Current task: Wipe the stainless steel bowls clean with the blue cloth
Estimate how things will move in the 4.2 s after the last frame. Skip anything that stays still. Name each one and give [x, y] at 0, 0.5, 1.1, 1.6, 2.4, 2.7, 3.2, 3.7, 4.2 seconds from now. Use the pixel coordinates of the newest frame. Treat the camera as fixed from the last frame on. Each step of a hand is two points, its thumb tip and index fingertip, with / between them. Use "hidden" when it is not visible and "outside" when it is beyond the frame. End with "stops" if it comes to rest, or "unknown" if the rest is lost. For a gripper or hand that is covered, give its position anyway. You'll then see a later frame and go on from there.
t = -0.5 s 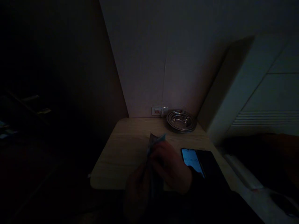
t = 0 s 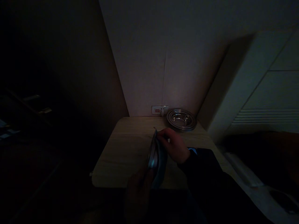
stainless steel bowl: [154, 159] [151, 159] [155, 158] [151, 162] [148, 161] [149, 162] [147, 163] [149, 163] [148, 161]
blue cloth: [162, 159] [161, 159] [157, 156] [158, 157] [153, 151] [156, 156] [152, 150] [155, 152] [161, 158]
left hand: [151, 167]/[154, 168] [138, 169]/[138, 166] [147, 168]/[151, 169] [148, 169]/[149, 170] [145, 175]/[146, 175] [143, 175]/[144, 173] [141, 172]/[144, 172] [142, 175]/[144, 174] [138, 187]/[137, 181]
right hand: [158, 139]/[157, 140] [162, 149]/[159, 149] [154, 155]/[152, 155] [158, 149]/[152, 142] [153, 160]/[145, 154] [154, 157]/[145, 153] [149, 160]/[139, 157] [155, 157]/[143, 151] [157, 139]/[152, 135]

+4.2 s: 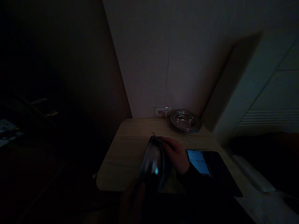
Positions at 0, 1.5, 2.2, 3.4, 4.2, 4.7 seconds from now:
stainless steel bowl: [152, 164] [147, 160] [151, 159] [151, 164] [154, 165] [157, 166]
blue cloth: [166, 162] [164, 151] [158, 144] [157, 150] [158, 147] [162, 152]
left hand: [143, 192]/[141, 186] [139, 169]/[140, 165] [142, 167]/[145, 164] [142, 166]/[144, 168] [146, 166]/[148, 165] [151, 170]/[152, 168]
right hand: [162, 142]/[156, 138] [163, 163]/[157, 156] [159, 154]/[151, 150] [161, 156]/[154, 153] [158, 155]/[152, 155] [162, 154]/[157, 153]

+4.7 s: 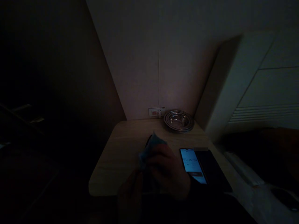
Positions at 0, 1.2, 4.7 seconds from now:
right hand: [152, 153]/[147, 153] [156, 155]/[153, 156] [147, 148]/[140, 144]

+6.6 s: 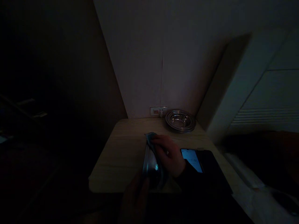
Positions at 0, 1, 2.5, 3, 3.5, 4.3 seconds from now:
stainless steel bowl: [152, 165] [154, 167] [145, 161] stops
blue cloth: [158, 154] [160, 156] [165, 166] [167, 166] [162, 159] [155, 154]
left hand: [146, 181]/[144, 172] [148, 182]/[147, 174] [128, 163]/[133, 163] [134, 164]/[139, 166] [137, 164]/[141, 165] [140, 164]/[143, 164]
right hand: [158, 153]/[151, 151] [158, 152]/[152, 148] [165, 149]/[162, 146] [167, 151]/[164, 148] [159, 161]/[155, 155] [153, 152]/[146, 145]

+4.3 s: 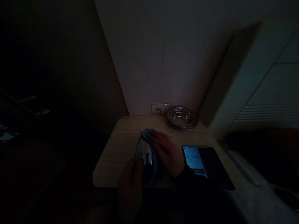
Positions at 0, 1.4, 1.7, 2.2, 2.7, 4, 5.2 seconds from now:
stainless steel bowl: [146, 157] [148, 155] [143, 157] [144, 156] [149, 155] [146, 160] [154, 159]
blue cloth: [156, 150] [158, 153] [153, 151] [162, 152] [157, 150] [161, 162] [162, 159]
left hand: [141, 160]/[144, 160] [144, 159]/[146, 161] [138, 160]/[140, 162] [133, 160]/[137, 160] [141, 162]/[143, 162] [138, 186]/[138, 176] [153, 174]/[154, 170]
right hand: [154, 149]/[147, 141] [153, 145]/[147, 136] [147, 146]/[141, 139] [160, 151]/[156, 141] [152, 162]/[145, 149] [164, 150]/[158, 142] [159, 148]/[155, 141]

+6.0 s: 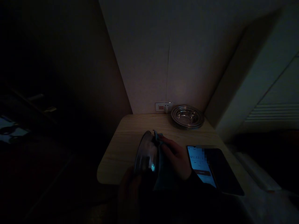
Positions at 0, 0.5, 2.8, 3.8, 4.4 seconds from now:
stainless steel bowl: [153, 161] [151, 159] [146, 167] [155, 156] [152, 156]
blue cloth: [164, 164] [159, 156] [158, 159] [164, 160] [162, 165]
right hand: [163, 146]/[158, 139] [158, 163]/[157, 152] [157, 156]/[151, 150] [161, 145]/[158, 136] [159, 148]/[157, 136]

